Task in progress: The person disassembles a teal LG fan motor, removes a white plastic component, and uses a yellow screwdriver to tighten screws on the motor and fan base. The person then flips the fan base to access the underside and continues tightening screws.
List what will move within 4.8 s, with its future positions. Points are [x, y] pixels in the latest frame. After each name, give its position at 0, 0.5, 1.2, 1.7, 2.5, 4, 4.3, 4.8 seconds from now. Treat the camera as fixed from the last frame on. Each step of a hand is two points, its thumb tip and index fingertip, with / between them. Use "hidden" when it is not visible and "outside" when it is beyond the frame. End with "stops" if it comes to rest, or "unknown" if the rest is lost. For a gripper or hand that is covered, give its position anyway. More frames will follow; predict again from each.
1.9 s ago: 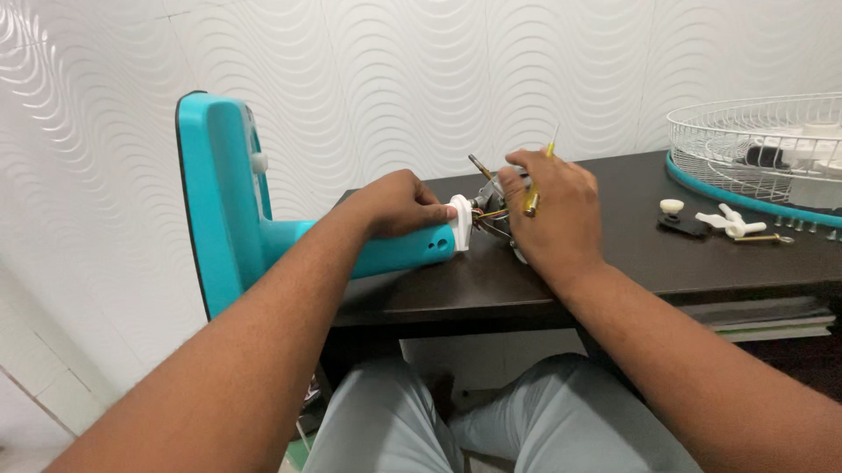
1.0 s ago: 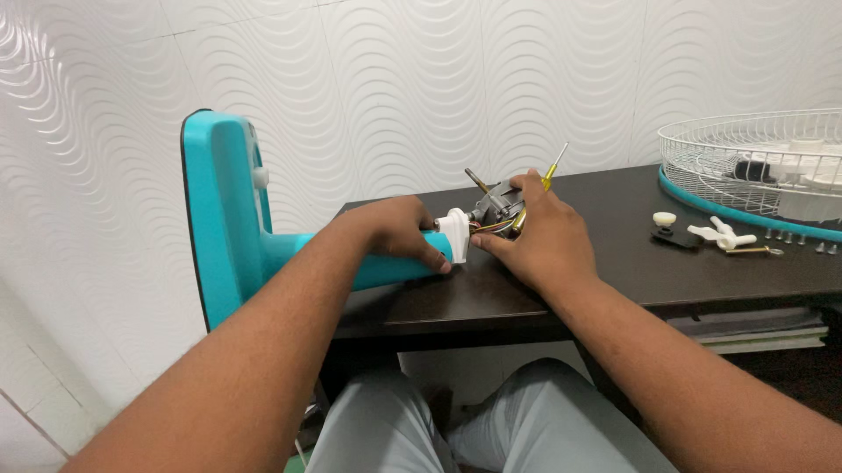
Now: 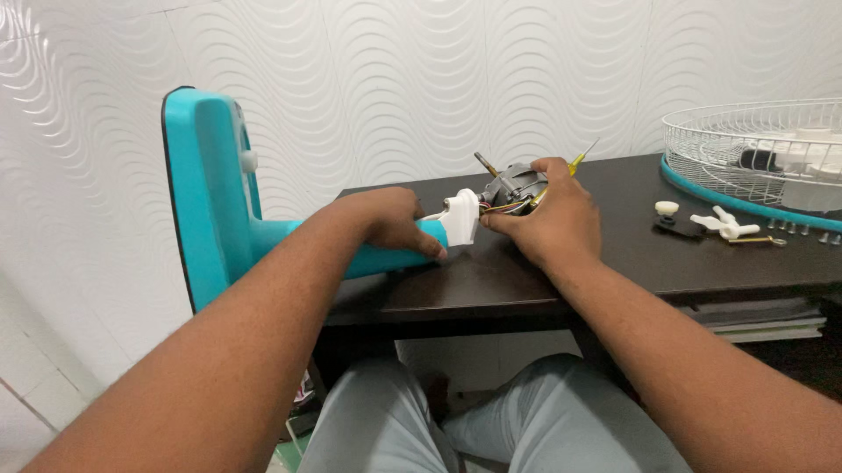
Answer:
teal fan base with black underside: [221, 204] [208, 214] [219, 216] [255, 210] [305, 167] [490, 284] [457, 199] [458, 184]
metal fan motor with white bracket: [516, 189] [522, 194] [521, 194] [529, 193] [572, 182] [542, 161] hidden hidden
yellow screwdriver: [570, 171] [585, 172] [610, 161] [505, 213] hidden hidden hidden [572, 175]
white knotted power cord: hidden hidden hidden hidden hidden [366, 317] [362, 263] [368, 293]
left hand: [437, 264]/[413, 232] [428, 266]/[403, 234] [433, 264]/[412, 223] [448, 262]/[423, 234] [573, 208]/[570, 167] [407, 230]/[387, 208] [363, 184]/[375, 196] [374, 226]/[385, 223]
right hand: [484, 222]/[538, 171] [494, 219]/[551, 175] [537, 188]/[580, 143] [467, 247]/[488, 196] [499, 207]/[508, 198] [540, 179]/[544, 202] [590, 153]/[561, 178] [537, 151]/[534, 171]

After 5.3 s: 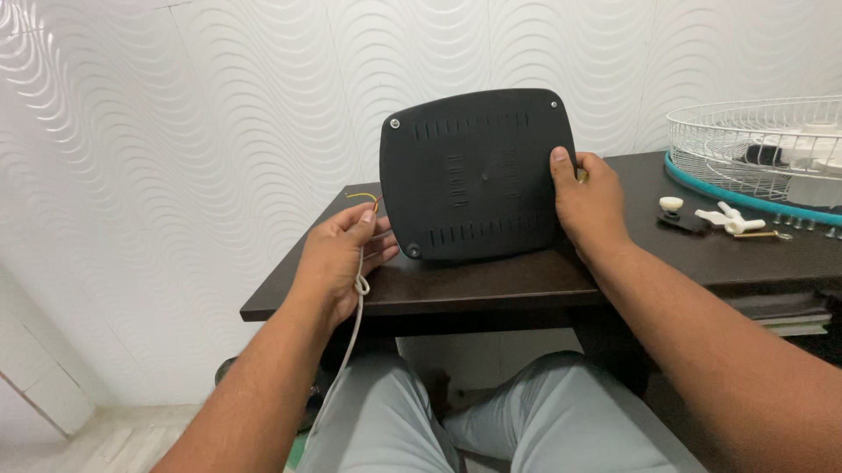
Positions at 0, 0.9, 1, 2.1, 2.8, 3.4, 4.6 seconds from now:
yellow screwdriver: [581, 175] [577, 176] [574, 177] [476, 280] [478, 277] [472, 287] [478, 292]
white knotted power cord: [360, 284] [363, 193] [322, 277] stops
left hand: [373, 210]/[378, 205] [418, 196]/[415, 204] [407, 179]/[422, 198] [437, 212]/[433, 224] [442, 214]/[436, 223] [450, 232]/[437, 216] [453, 226]/[433, 222]
right hand: [556, 149]/[559, 168] [553, 158]/[556, 165] [553, 161]/[553, 171] [464, 283]/[474, 270] [459, 280]/[471, 263] [450, 289]/[464, 267] [465, 295]/[466, 270]

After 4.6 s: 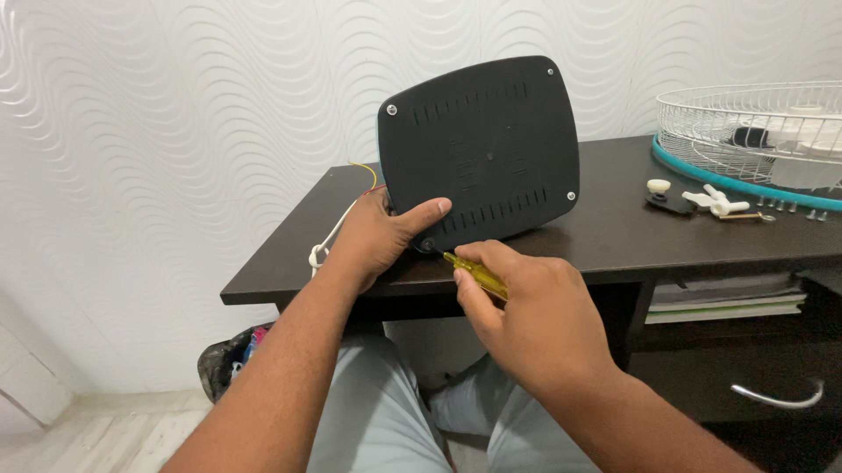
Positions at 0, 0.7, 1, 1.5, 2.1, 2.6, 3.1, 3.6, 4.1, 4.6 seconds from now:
yellow screwdriver: [474, 272] [472, 257] [475, 259] [450, 256] [460, 256] [449, 252] [448, 250] hidden hidden hidden
right hand: [461, 276]/[461, 250] [455, 246]/[476, 276] [456, 259]/[473, 256] [461, 264]/[474, 269] [461, 241]/[465, 263] [457, 263]/[475, 273] [454, 259]/[468, 273] [455, 264]/[466, 273] [451, 241]/[478, 261] [448, 253]/[473, 266]

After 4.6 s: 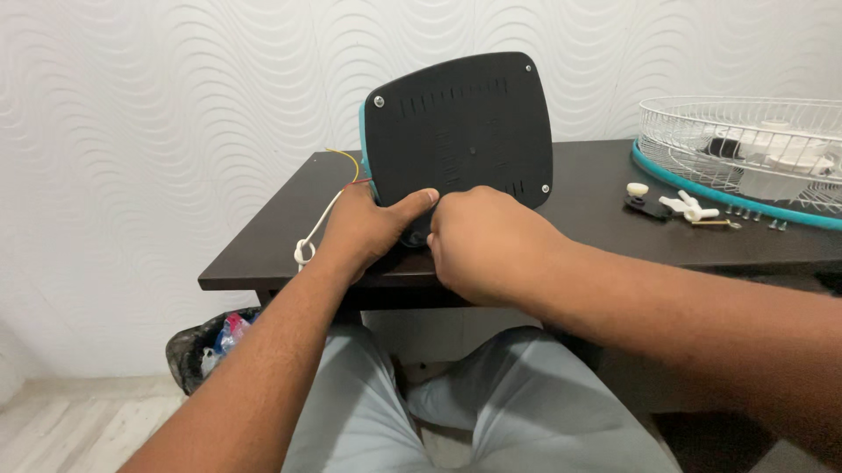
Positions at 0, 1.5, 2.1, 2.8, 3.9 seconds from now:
right hand: [435, 248]/[459, 262] [451, 263]/[442, 245] [436, 230]/[447, 255] [441, 266]/[444, 256] [432, 241]/[431, 237]

